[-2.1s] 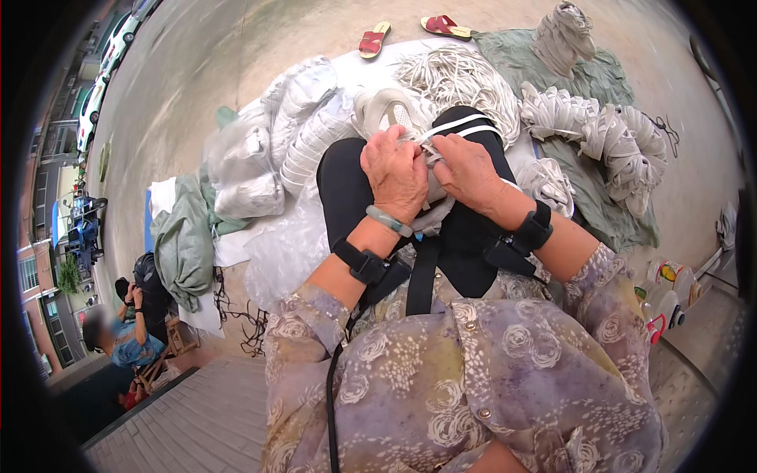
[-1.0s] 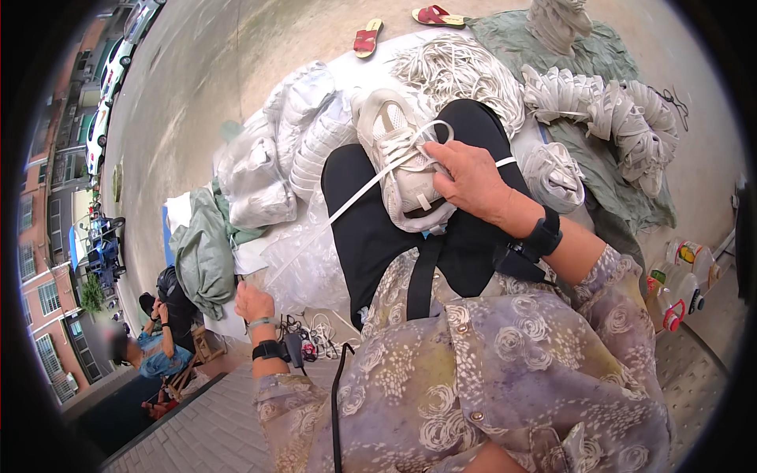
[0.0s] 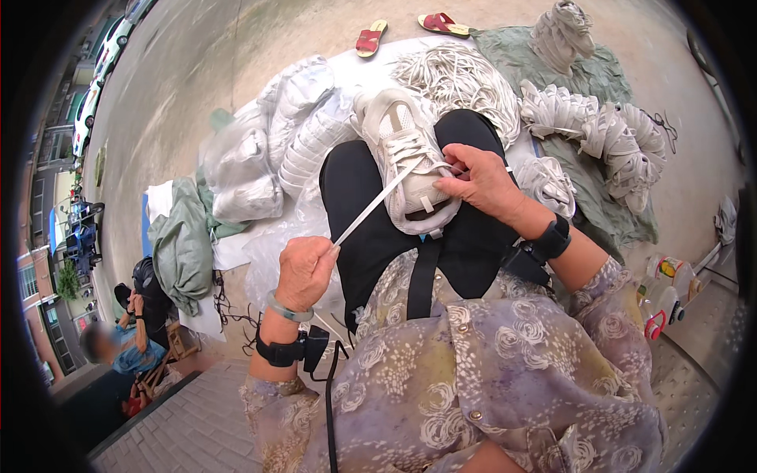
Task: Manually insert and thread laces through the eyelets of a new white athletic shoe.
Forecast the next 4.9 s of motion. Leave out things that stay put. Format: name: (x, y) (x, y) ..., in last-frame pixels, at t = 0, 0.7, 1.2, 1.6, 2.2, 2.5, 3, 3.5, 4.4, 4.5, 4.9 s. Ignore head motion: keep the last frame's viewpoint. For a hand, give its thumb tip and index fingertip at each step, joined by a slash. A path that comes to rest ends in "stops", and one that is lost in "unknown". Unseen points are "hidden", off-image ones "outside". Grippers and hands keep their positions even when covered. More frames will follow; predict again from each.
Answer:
left hand: (336, 249)/(329, 255) (311, 227)/(307, 234) (228, 273)/(228, 272) (181, 287)/(183, 291) (325, 247)/(330, 260) (386, 196)/(389, 207) (362, 149)/(373, 162) (372, 161)/(379, 168) (375, 164)/(373, 165) (375, 162)/(372, 162) (381, 161)/(375, 157)
right hand: (442, 185)/(444, 156) (482, 163)/(475, 155) (621, 144)/(619, 135) (689, 151)/(689, 148) (553, 214)/(550, 216) (489, 190)/(484, 195) (446, 138)/(442, 139) (448, 134)/(446, 138) (441, 147)/(440, 150) (440, 151)/(440, 152) (438, 152)/(448, 152)

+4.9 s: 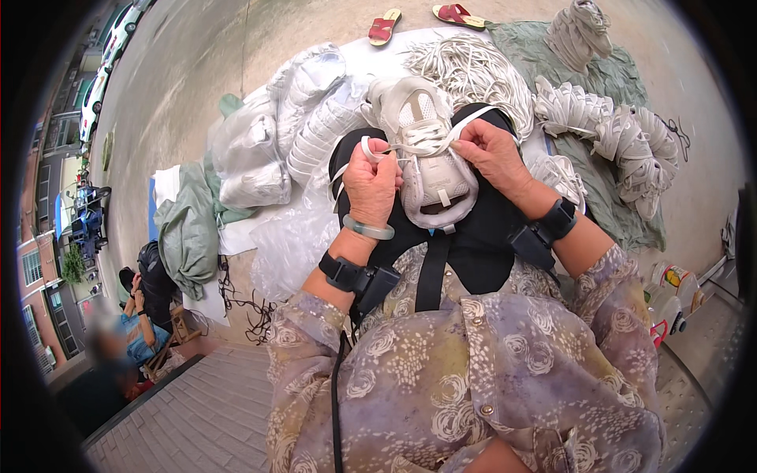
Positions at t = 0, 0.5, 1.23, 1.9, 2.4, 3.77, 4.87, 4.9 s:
flat white shoelace: (426, 142) (427, 142) (427, 142) (410, 148) (419, 142) (429, 140) stops
left hand: (394, 152)/(388, 147) (396, 153)/(392, 146) (415, 169)/(391, 161) (405, 174)/(407, 155) (486, 162)/(481, 162) (420, 182)/(419, 175) (424, 165)/(423, 162) (426, 166)/(423, 164)
right hand: (452, 145)/(462, 146) (455, 145)/(463, 145) (453, 153)/(458, 147) (421, 162)/(423, 160) (521, 179)/(515, 179) (449, 176)/(448, 161) stops

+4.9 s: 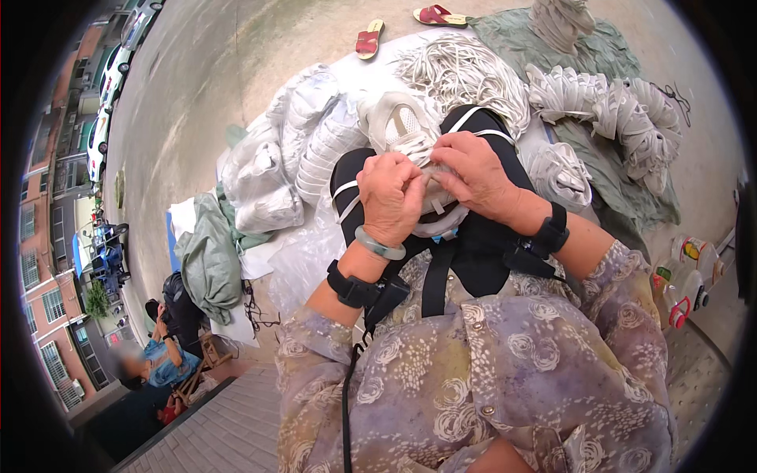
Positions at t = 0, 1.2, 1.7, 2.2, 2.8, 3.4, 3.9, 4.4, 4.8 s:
left hand: (419, 177)/(415, 175) (412, 189)/(407, 178) (412, 181)/(417, 177) (413, 181)/(414, 176) (417, 171)/(416, 162) (429, 172)/(427, 166) (394, 165)/(387, 157) (413, 162)/(409, 159) (347, 159)/(347, 148)
right hand: (443, 178)/(439, 166) (444, 180)/(440, 170) (448, 176)/(441, 165) (447, 170)/(440, 164) (448, 164)/(441, 158) (443, 166)/(438, 162) (509, 146)/(509, 143) (446, 163)/(443, 153) (491, 158)/(487, 151)

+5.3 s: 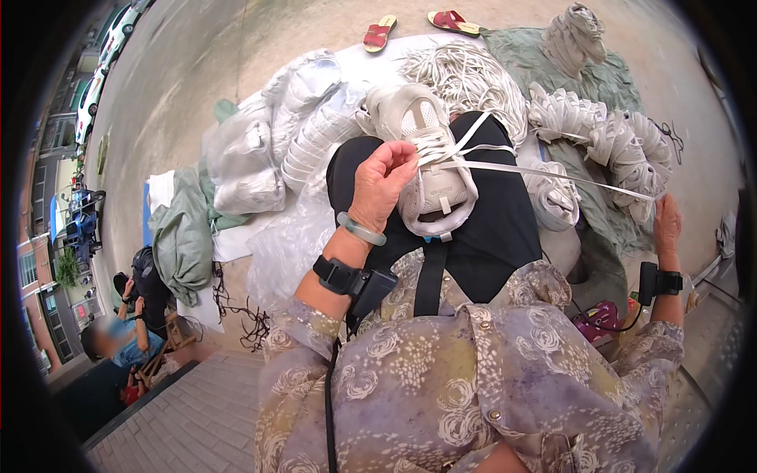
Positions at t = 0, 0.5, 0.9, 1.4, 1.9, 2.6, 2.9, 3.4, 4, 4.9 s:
white athletic shoe: (428, 160) (424, 159) (424, 158) (420, 151) (423, 142) (427, 158) (425, 159) (427, 160) (440, 154) (434, 155)
flat white shoelace: (442, 155) (434, 153) (434, 151) (444, 147) (454, 145) (427, 152) (431, 153) (429, 156) (426, 186) (458, 150)
left hand: (411, 162)/(413, 154) (416, 184)/(396, 162) (412, 179)/(399, 160) (434, 163)/(431, 156) (443, 160)/(440, 153) (299, 246)/(295, 243) (392, 178)/(385, 169) (376, 242)/(366, 248) (353, 296)/(330, 296) (399, 162)/(401, 160)
right hand: (656, 198)/(659, 199) (475, 181)/(483, 160) (481, 179)/(487, 163) (452, 173)/(453, 161) (456, 166)/(448, 153) (462, 170)/(466, 144) (478, 139)/(469, 108) (461, 152)/(460, 148) (403, 186)/(416, 179) unknown

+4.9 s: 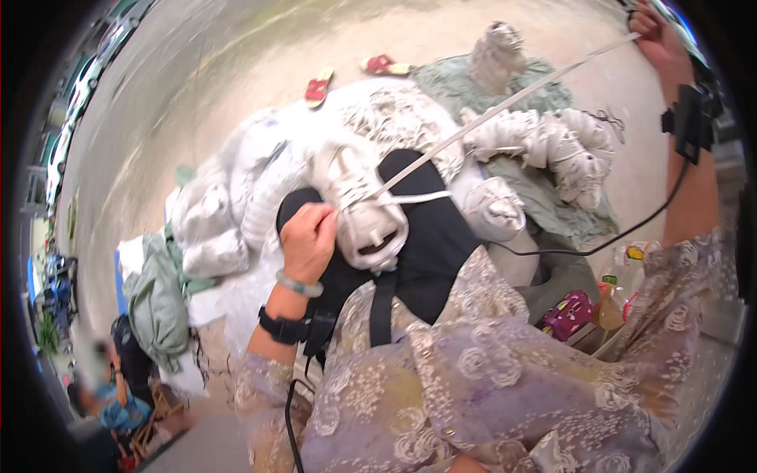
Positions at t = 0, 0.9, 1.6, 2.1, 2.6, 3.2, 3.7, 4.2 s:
white athletic shoe: (361, 203) (345, 207) (350, 204) (350, 205) (345, 206) (344, 205) (346, 205) (352, 212)
flat white shoelace: (373, 195) (347, 203) (349, 198) (348, 198) (344, 203) (342, 200) (347, 196) (355, 204)
left hand: (330, 217)/(332, 214) (350, 240)/(349, 224) (351, 227)/(350, 221) (346, 229)/(349, 222) (344, 228)/(345, 217) (347, 225)/(344, 216) (353, 220)/(348, 213) (311, 233)/(308, 234)

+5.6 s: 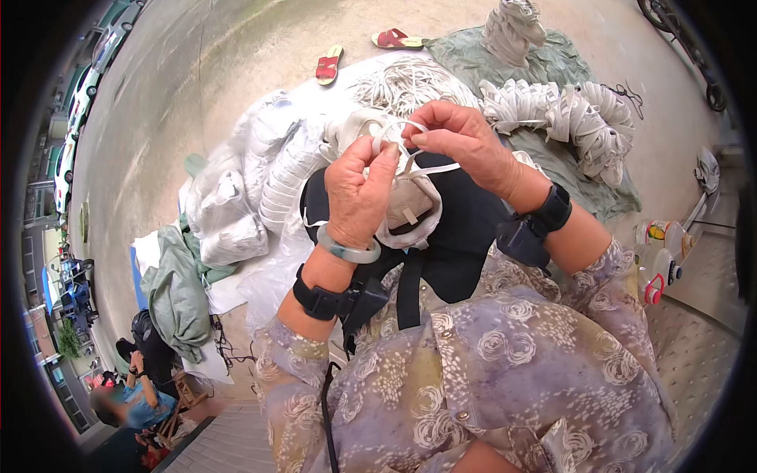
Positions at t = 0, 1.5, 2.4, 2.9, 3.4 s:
flat white shoelace: (399, 154) (387, 177) (378, 175) (384, 170) (377, 178)
left hand: (394, 153)/(393, 155) (292, 224)/(293, 213) (362, 202)/(347, 189) (382, 191)/(373, 193) (352, 209)/(346, 217)
right hand: (421, 137)/(410, 136) (438, 159)/(447, 156) (398, 179)/(399, 174) (408, 174)/(404, 171) (397, 178)/(388, 162)

